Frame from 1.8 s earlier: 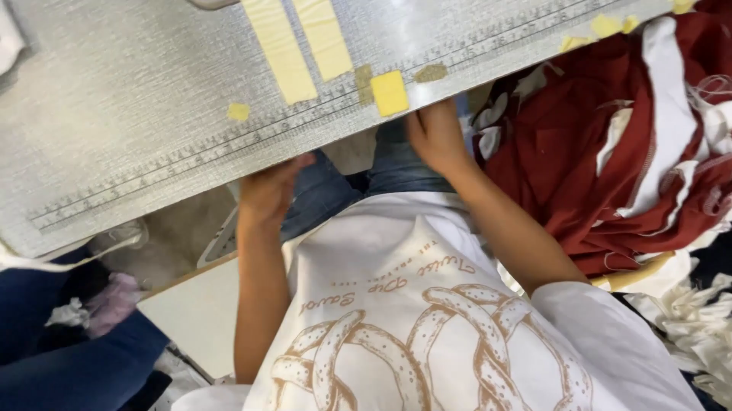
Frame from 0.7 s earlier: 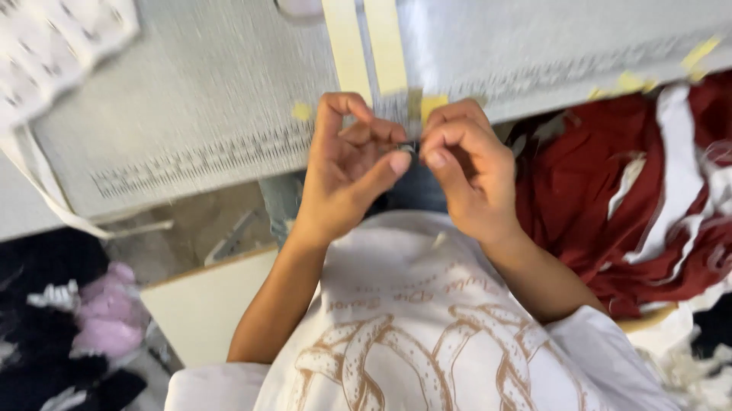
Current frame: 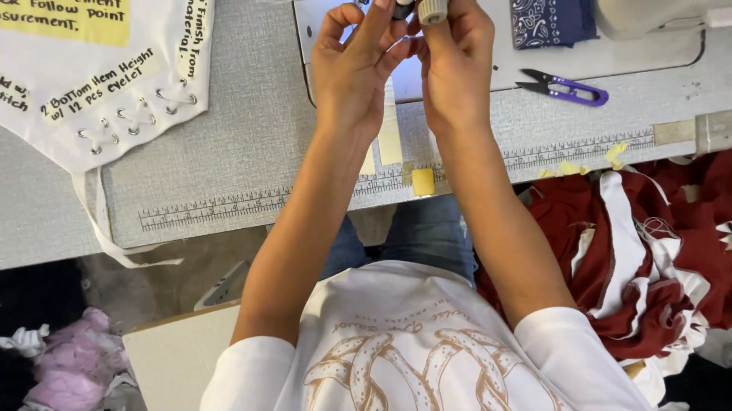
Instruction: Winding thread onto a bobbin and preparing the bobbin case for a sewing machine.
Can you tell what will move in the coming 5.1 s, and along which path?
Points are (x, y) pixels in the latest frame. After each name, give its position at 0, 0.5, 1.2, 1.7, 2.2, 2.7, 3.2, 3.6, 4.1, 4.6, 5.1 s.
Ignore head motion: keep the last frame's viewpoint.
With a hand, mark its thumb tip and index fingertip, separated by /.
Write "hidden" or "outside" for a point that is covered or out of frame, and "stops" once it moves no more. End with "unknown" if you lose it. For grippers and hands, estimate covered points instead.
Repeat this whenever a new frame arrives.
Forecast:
dark metal bobbin with white thread: (403, 9) (402, 14) hidden hidden hidden hidden (362, 107) (322, 298) (346, 237) (395, 110) (403, 126)
left hand: outside/(355, 24) (389, 6)/(366, 6) (394, 11)/(376, 6) (388, 13)/(370, 7) (389, 28)/(372, 25) (382, 37)/(347, 55) (346, 108)/(323, 127) (313, 291)/(308, 289) (109, 296)/(105, 311) (383, 115)/(356, 117) (391, 119)/(366, 99)
right hand: (421, 1)/(419, 20) (635, 159)/(629, 160) (437, 121)/(424, 119) (490, 62)/(491, 59) (722, 265)/(666, 259) (425, 23)/outside (387, 103)/(384, 113) (333, 278)/(328, 277) (385, 221)/(372, 211) (397, 136)/(387, 139) (412, 138)/(399, 104)

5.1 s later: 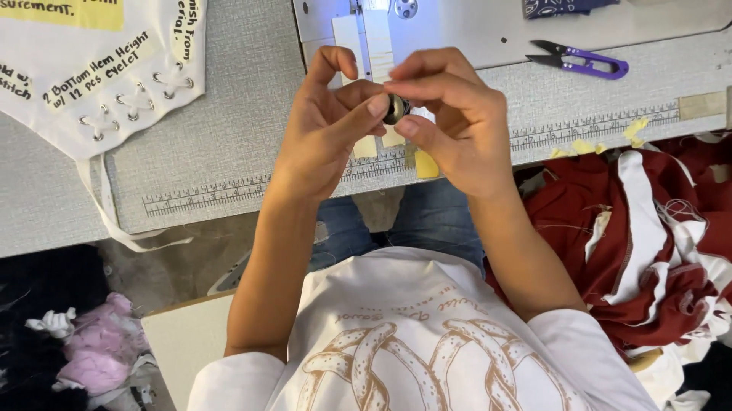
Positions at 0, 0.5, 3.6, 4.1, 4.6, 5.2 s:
dark metal bobbin with white thread: (393, 108) (402, 124) hidden hidden (385, 67) (404, 95)
left hand: (382, 102)/(355, 81) (395, 122)/(360, 104) (354, 21)/(312, 20) (361, 24)/(337, 21) (377, 79)/(368, 76) (383, 105)/(380, 60)
right hand: (403, 121)/(389, 85) (415, 110)/(410, 114) (644, 191)/(661, 175) (708, 235)/(692, 237) (474, 207)/(468, 209) (395, 142)/(398, 123)

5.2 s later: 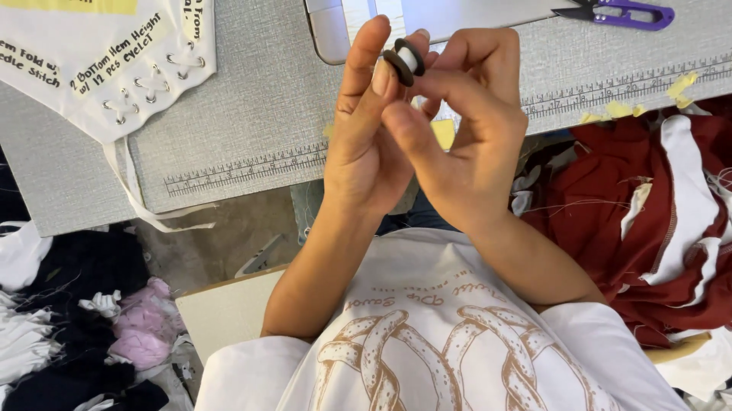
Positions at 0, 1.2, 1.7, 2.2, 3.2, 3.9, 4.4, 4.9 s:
dark metal bobbin with white thread: (404, 62) outside outside hidden hidden hidden hidden outside
purple thread snips: (615, 11) (615, 11) (615, 11) (615, 11) (615, 11) outside outside (528, 23)
left hand: (382, 73)/(378, 26) outside outside outside outside outside outside outside
right hand: (391, 108)/(396, 90) outside (672, 43)/(690, 51) outside/(696, 143) (579, 178)/(562, 192) outside outside/(451, 29) (495, 33)/(524, 0)

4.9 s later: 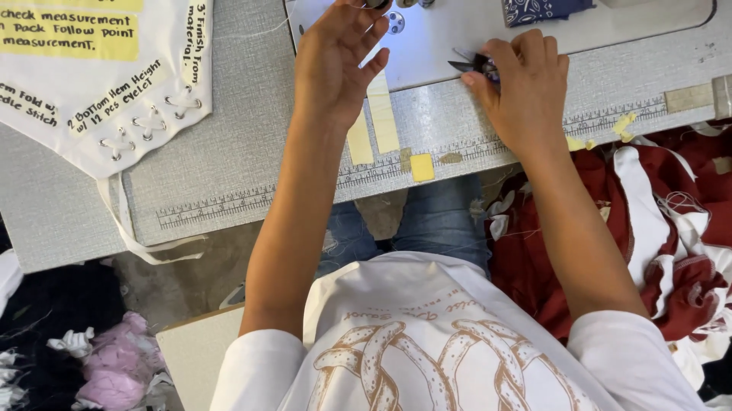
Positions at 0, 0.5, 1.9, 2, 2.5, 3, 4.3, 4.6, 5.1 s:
dark metal bobbin with white thread: (375, 3) (405, 69) hidden hidden hidden hidden (588, 199) (547, 244) (475, 245)
left hand: outside/(366, 11) (395, 70)/(404, 51) (435, 210)/(480, 220) (434, 214)/(482, 222) (448, 229)/(470, 204) (430, 210)/(468, 190) unknown
right hand: (465, 77)/(488, 49) (451, 113)/(452, 102) (518, 248)/(512, 230) (520, 249)/(513, 231) (517, 258)/(520, 247) (477, 225)/(485, 187) (583, 202)/(573, 194) (557, 236)/(525, 235) (481, 240)/(450, 232)

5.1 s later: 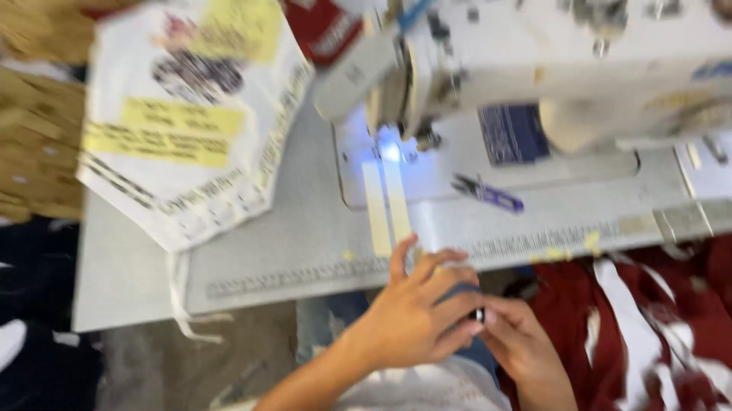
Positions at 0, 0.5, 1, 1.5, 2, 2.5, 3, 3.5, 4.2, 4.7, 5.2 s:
dark metal bobbin with white thread: (479, 315) (454, 272) (467, 267) (471, 269) (461, 263) (449, 257) (449, 271) (452, 269) (453, 284) (455, 294) (457, 301)
left hand: (480, 316)/(478, 302) (452, 283)/(465, 259) (464, 282)/(463, 247) (458, 272)/(466, 243) (454, 280)/(456, 277) (421, 263)/(424, 260) (450, 278)/(447, 252) (449, 276)/(450, 253) (450, 291)/(455, 268) (448, 303)/(452, 283) (448, 309)/(452, 290)
right hand: (484, 314)/(457, 307) (470, 271)/(462, 243) (469, 279)/(471, 251) (470, 276)/(473, 256) (471, 272)/(461, 250) (452, 267)/(455, 244) (445, 276)/(451, 258) (451, 277)/(452, 276) (466, 268)/(463, 276) (466, 274)/(462, 274) (470, 281)/(466, 281)

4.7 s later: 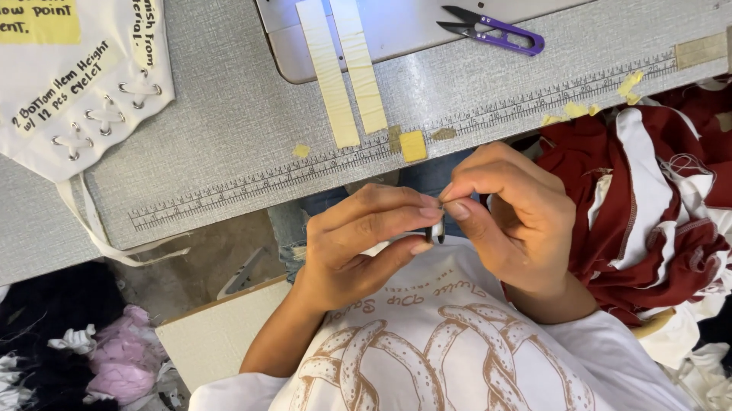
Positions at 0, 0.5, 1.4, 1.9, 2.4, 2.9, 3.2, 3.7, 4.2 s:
dark metal bobbin with white thread: (436, 229) (438, 242) (441, 225) (431, 221) (406, 226) (369, 176) (343, 152) (348, 162) (355, 161)
purple thread snips: (492, 31) (492, 31) (492, 31) (492, 31) (492, 31) (492, 31) (488, 50) (391, 190) (383, 187)
left hand: (427, 241)/(431, 215) (427, 252)/(430, 228) (424, 234)/(426, 228) (406, 226)/(411, 192) (403, 227)/(408, 189) (367, 182)/(372, 166) (336, 157)/(341, 136) (343, 164)/(348, 145) (351, 166)/(358, 148)
right hand: (451, 196)/(446, 194) (457, 208)/(451, 205) (436, 249)/(451, 198) (432, 235)/(461, 212) (408, 241)/(417, 224) (491, 55)/(502, 16) (507, 59)/(499, 58) (395, 201)/(389, 192) (394, 199)/(392, 186)

